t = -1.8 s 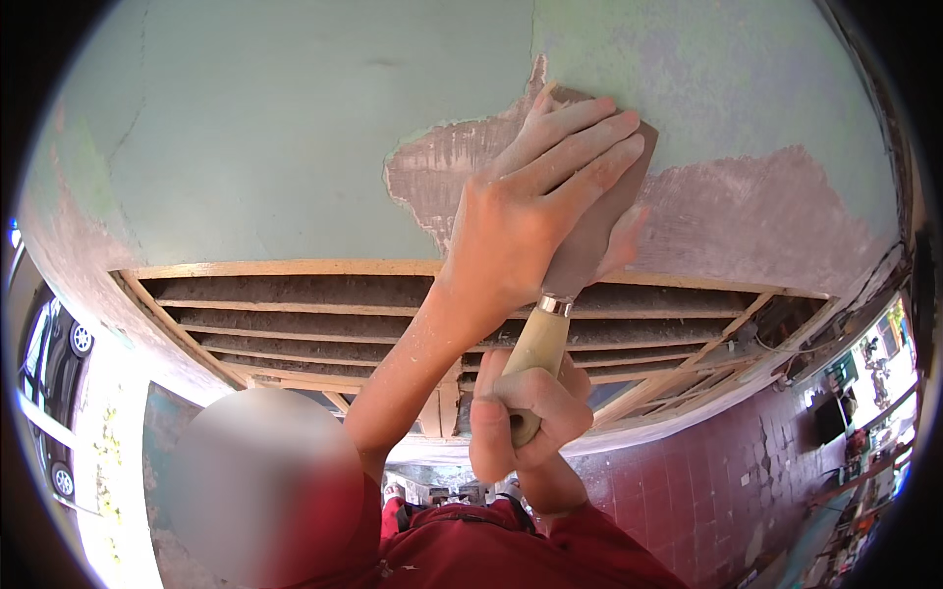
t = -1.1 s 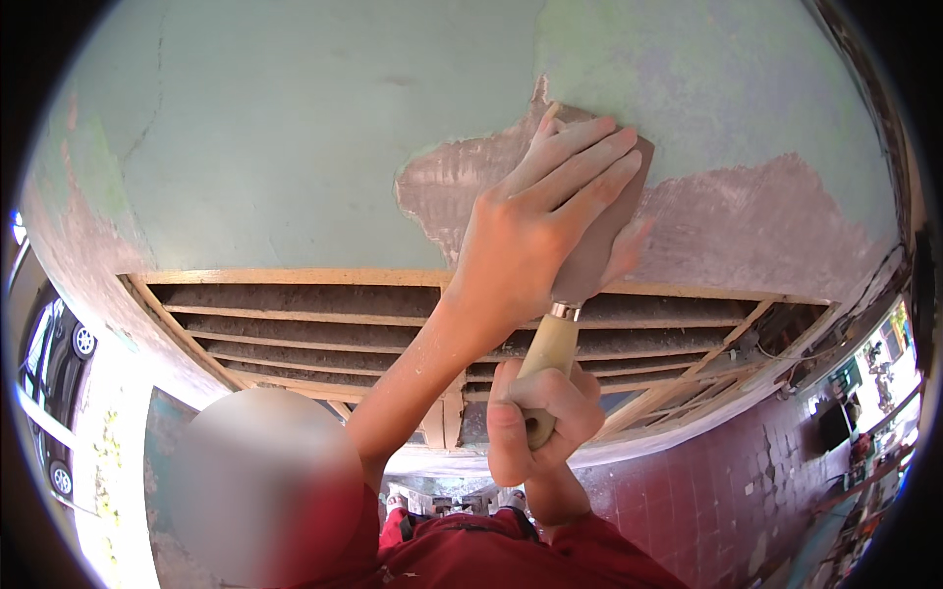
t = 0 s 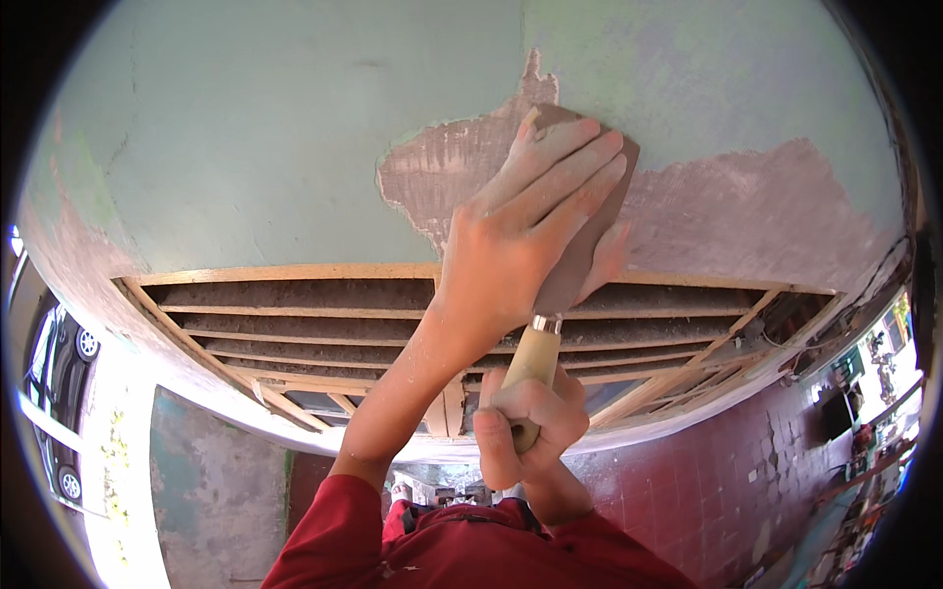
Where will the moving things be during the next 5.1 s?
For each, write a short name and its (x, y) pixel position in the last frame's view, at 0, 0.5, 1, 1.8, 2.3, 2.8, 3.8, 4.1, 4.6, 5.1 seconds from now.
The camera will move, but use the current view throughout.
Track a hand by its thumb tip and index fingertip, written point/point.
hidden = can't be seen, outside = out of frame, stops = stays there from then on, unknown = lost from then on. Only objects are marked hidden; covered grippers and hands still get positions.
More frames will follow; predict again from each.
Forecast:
metal paint scraper with wooden handle: (569, 269) (587, 235) (565, 278) (571, 255) (542, 362) (624, 399) (577, 295) (576, 298) (571, 289) (568, 292)
left hand: (604, 208)/(622, 156) (611, 178)/(636, 124) (599, 214)/(618, 162) (613, 196)/(627, 133) (571, 345)/(573, 310) (549, 359)/(560, 340) (545, 391)/(544, 358) (544, 396)/(538, 371) (549, 403)/(544, 379) (550, 410)/(548, 399)
right hand: (459, 408)/(478, 412) (465, 397)/(481, 404) (472, 416)/(492, 417) (456, 411)/(467, 409) (514, 446)/(575, 366) (558, 450)/(592, 412) (570, 367)/(601, 316) (575, 369)/(601, 318) (578, 371)/(596, 321) (578, 376)/(595, 324)

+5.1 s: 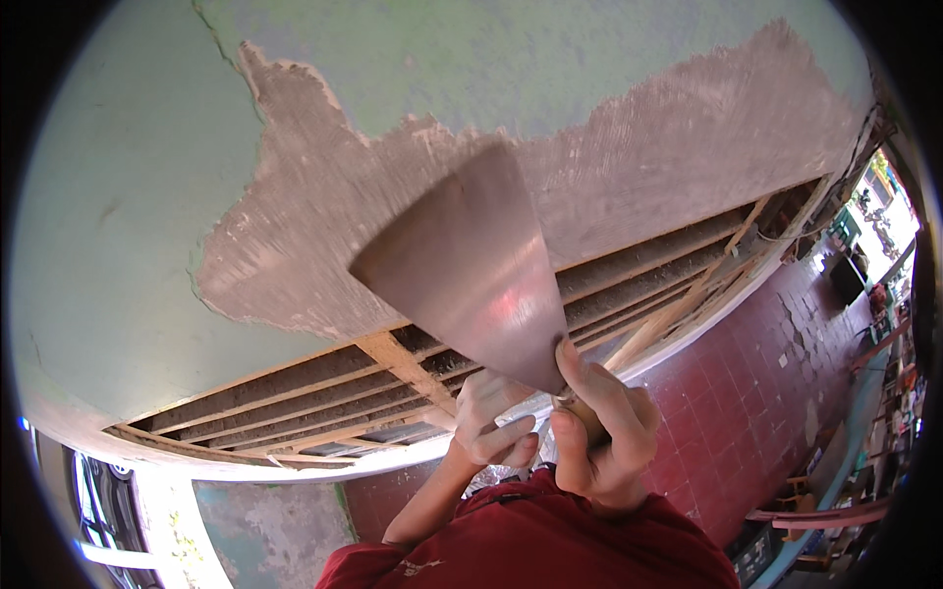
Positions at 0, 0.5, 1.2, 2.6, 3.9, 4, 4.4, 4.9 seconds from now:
metal paint scraper with wooden handle: (511, 315) (524, 324) (606, 300) (609, 283) (609, 281) (605, 275) stops
left hand: (542, 426)/(535, 417) (494, 458)/(498, 443) (457, 463)/(450, 448) (440, 472)/(435, 463) stops
right hand: (550, 416)/(556, 346) (550, 404)/(559, 338) (614, 390)/(571, 338) (634, 368)/(627, 273) (626, 370)/(624, 276) (626, 365)/(625, 270) (625, 358)/(619, 261) (619, 360)/(612, 264)

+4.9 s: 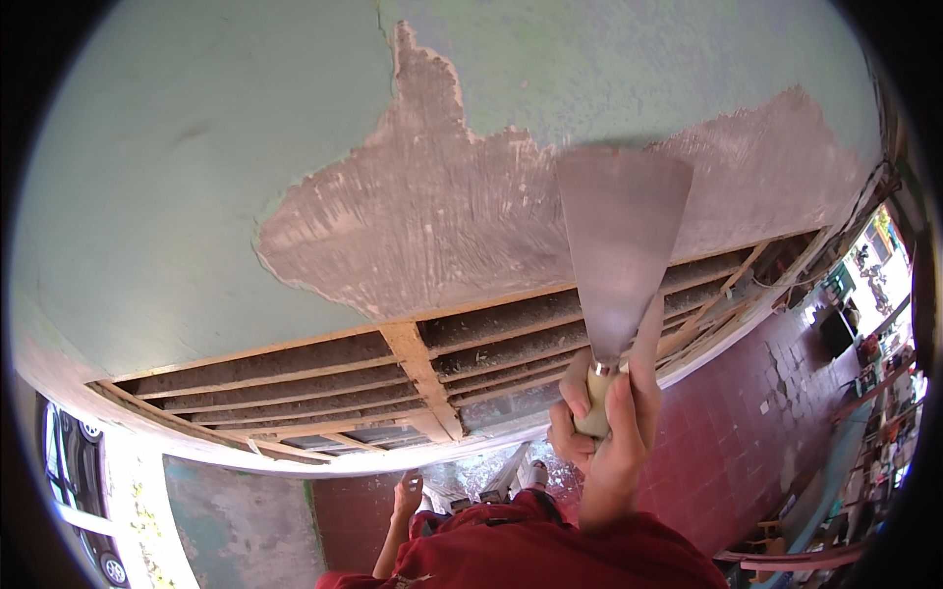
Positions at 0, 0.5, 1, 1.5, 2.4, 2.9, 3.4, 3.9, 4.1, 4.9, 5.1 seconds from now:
metal paint scraper with wooden handle: (616, 294) (612, 282) (619, 285) (610, 287) (604, 268) (604, 264) (598, 289) (551, 305) (548, 309) (555, 340) (556, 287)
left hand: (423, 479)/(418, 469) (419, 481)/(414, 472) (421, 483)/(416, 470) (418, 481)/(413, 469) (419, 478)/(414, 465) (442, 460)/(443, 450) (531, 374)/(579, 341) (566, 290)/(624, 235) (557, 290)/(615, 236) (576, 301)/(619, 257) (579, 271)/(615, 227)
right hand: (631, 365)/(626, 285) (627, 357)/(625, 277) (635, 359)/(628, 280) (632, 359)/(623, 276) (620, 359)/(625, 269) (628, 349)/(618, 262) (609, 367)/(608, 276) (543, 418)/(588, 287) (513, 451)/(549, 347) (522, 495)/(508, 472) (504, 463)/(509, 460)

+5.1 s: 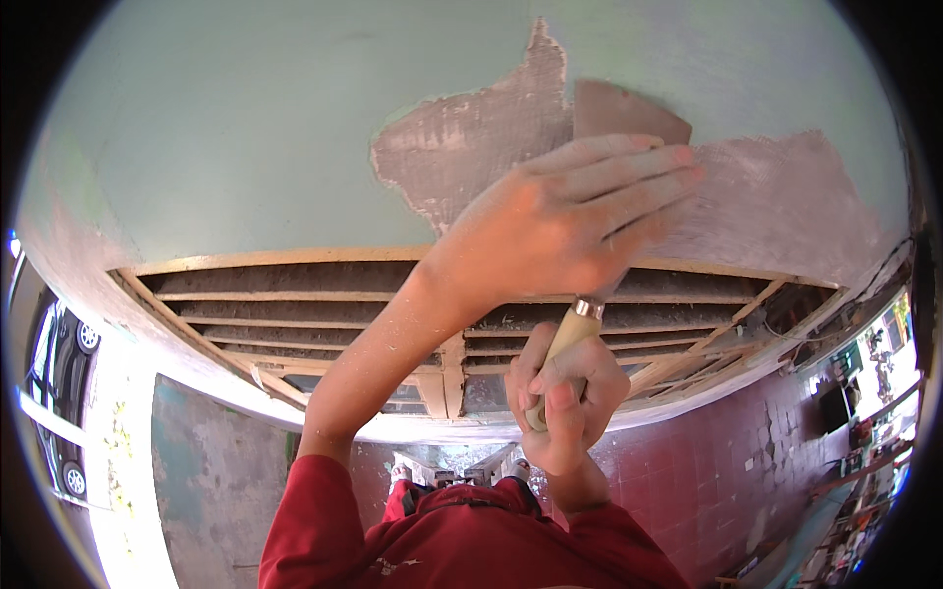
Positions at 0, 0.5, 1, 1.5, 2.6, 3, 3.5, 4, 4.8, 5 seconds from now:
metal paint scraper with wooden handle: (606, 240) (528, 358) (507, 381) (477, 409) (473, 395) (464, 393) (463, 380) (497, 331) (506, 320) (506, 322)
left hand: (623, 237)/(658, 206) (523, 360)/(550, 340) (507, 385)/(523, 368) (488, 403)/(497, 386) (485, 395)/(491, 371) (468, 402)/(476, 380) (474, 376)/(486, 349) (516, 309)/(532, 274) (523, 304)/(531, 267) (525, 305)/(533, 269)
right hand: (533, 388)/(533, 392) (481, 432)/(487, 431) (476, 445)/(480, 443) (457, 472)/(459, 469) (463, 455)/(464, 456) (455, 454)/(456, 455) (444, 432)/(447, 423) (477, 382)/(528, 322) (492, 385)/(535, 312) (490, 389)/(536, 314)

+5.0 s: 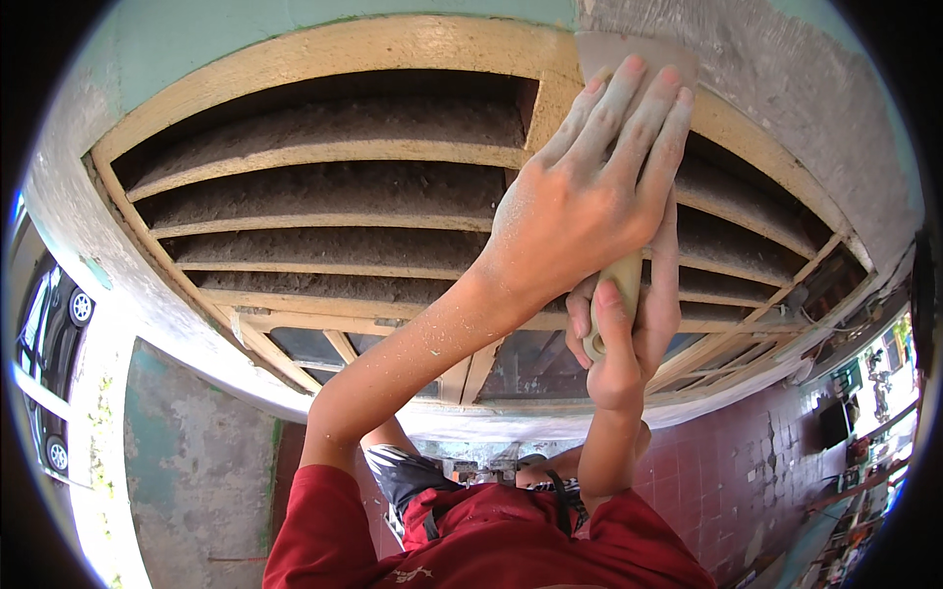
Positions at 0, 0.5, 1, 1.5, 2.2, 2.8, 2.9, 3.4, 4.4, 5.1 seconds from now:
metal paint scraper with wooden handle: (626, 186) (627, 184) (625, 163) (628, 161) (628, 160) (638, 159) (635, 147) (633, 165) (638, 173) (644, 139)
left hand: (646, 169)/(670, 102) (649, 162)/(675, 92) (645, 141)/(673, 69) (653, 145)/(679, 72) (654, 143)/(676, 69) (666, 136)/(674, 55) (669, 128)/(673, 44) (657, 142)/(673, 62) (654, 150)/(671, 73) (661, 116)/(672, 37)
right hand: (610, 285)/(656, 187) (614, 279)/(656, 183) (605, 263)/(647, 166) (606, 265)/(649, 165) (611, 261)/(656, 157) (629, 259)/(664, 154) (633, 252)/(662, 143) (629, 271)/(661, 161) (636, 277)/(662, 165) (647, 248)/(665, 137)

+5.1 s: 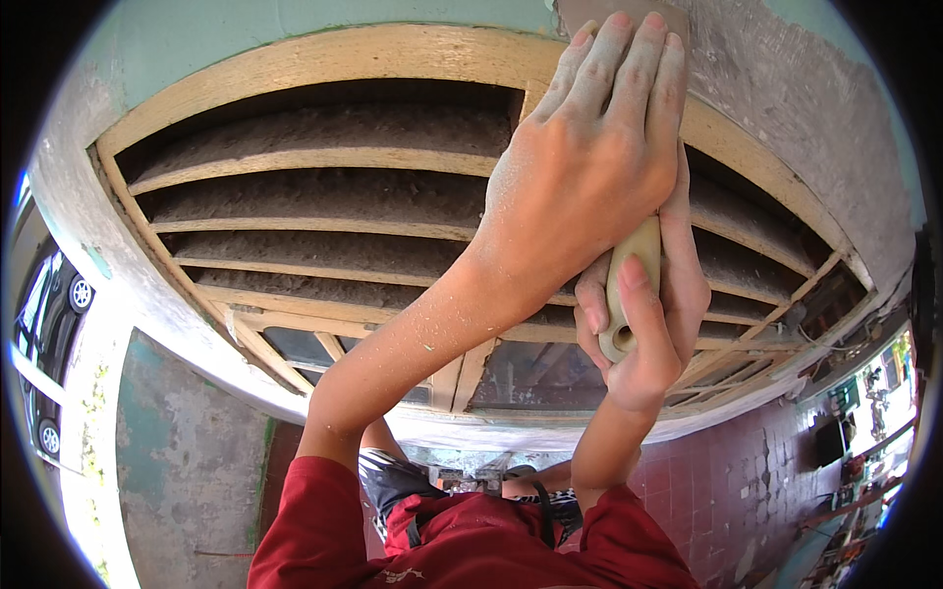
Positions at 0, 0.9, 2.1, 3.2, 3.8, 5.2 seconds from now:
metal paint scraper with wooden handle: (631, 150) (621, 172) (620, 185) (623, 155) (637, 149) (642, 118)
left hand: (651, 127)/(662, 45) (640, 161)/(662, 79) (644, 158)/(662, 79) (648, 137)/(656, 47) (647, 122)/(655, 36) (651, 101)/(649, 8)
right hand: (628, 262)/(654, 149) (619, 284)/(647, 178) (613, 290)/(647, 178) (626, 279)/(651, 152) (641, 262)/(661, 139) (661, 238)/(669, 119)

